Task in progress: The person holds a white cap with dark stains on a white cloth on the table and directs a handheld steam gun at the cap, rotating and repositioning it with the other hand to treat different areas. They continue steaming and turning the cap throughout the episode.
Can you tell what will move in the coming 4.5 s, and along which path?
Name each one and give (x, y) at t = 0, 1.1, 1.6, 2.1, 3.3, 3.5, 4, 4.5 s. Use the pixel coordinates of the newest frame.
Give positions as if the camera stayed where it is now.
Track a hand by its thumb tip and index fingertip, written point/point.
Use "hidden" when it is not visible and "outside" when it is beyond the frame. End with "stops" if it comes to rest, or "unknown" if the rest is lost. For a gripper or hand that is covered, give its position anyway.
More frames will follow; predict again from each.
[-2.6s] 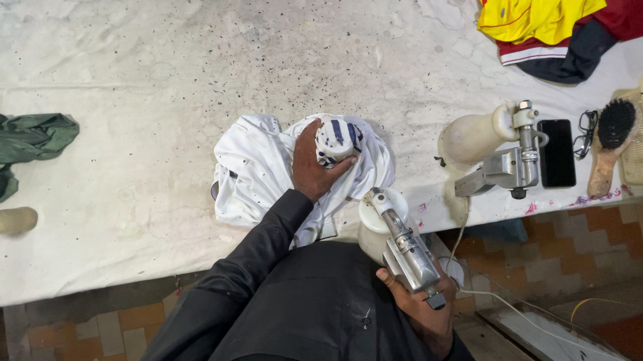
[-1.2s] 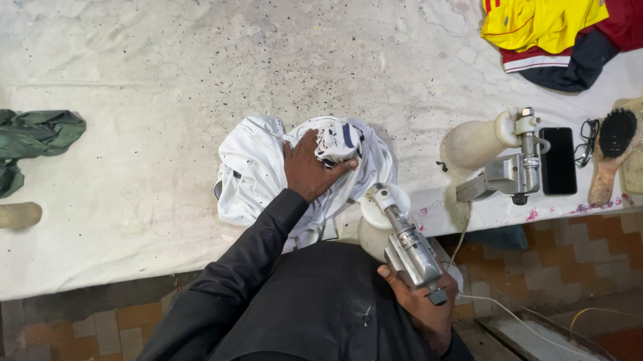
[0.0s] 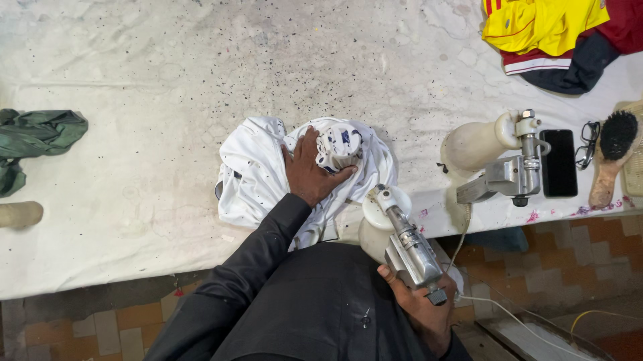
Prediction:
left hand: (353, 173)/(313, 131) (349, 184)/(315, 124) (354, 165)/(320, 121) (349, 167)/(319, 124) (348, 174)/(323, 127) (348, 175)/(323, 126) (348, 172)/(323, 130) (357, 165)/(331, 125)

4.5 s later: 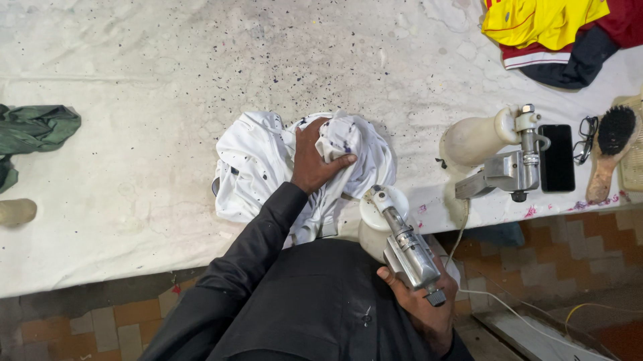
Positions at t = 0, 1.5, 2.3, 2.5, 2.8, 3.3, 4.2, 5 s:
metal spray gun with white bottle: (399, 242) (453, 213) (449, 183) (449, 183) (449, 183) (449, 183) (417, 256) (408, 260)
left hand: (355, 161)/(328, 120) (330, 149)/(296, 115) (346, 195)/(349, 186) (294, 163)/(287, 153) (321, 173)/(316, 161) (359, 166)/(332, 116) (363, 156)/(333, 119) (360, 155)/(332, 123)
right hand: (378, 271)/(403, 252) (431, 232)/(447, 223) (397, 191)/(397, 175) (361, 143)/(365, 117) (393, 124)/(411, 104) (386, 215)/(397, 203) (400, 286)/(425, 264) (394, 297)/(416, 286)

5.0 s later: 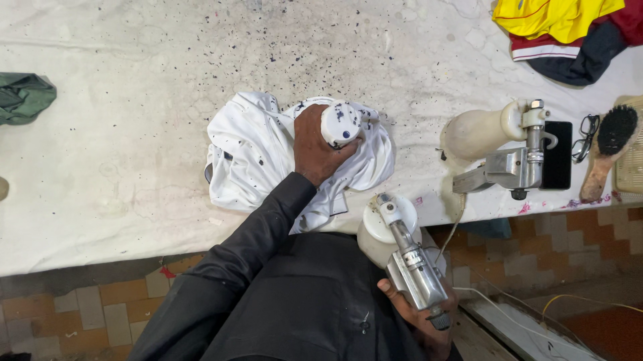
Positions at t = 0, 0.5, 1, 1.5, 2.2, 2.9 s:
right hand: (384, 287)/(406, 277) (380, 286)/(407, 274) (380, 281)/(403, 267) (377, 280)/(401, 267) (381, 278)/(407, 266) (378, 276)/(403, 262)

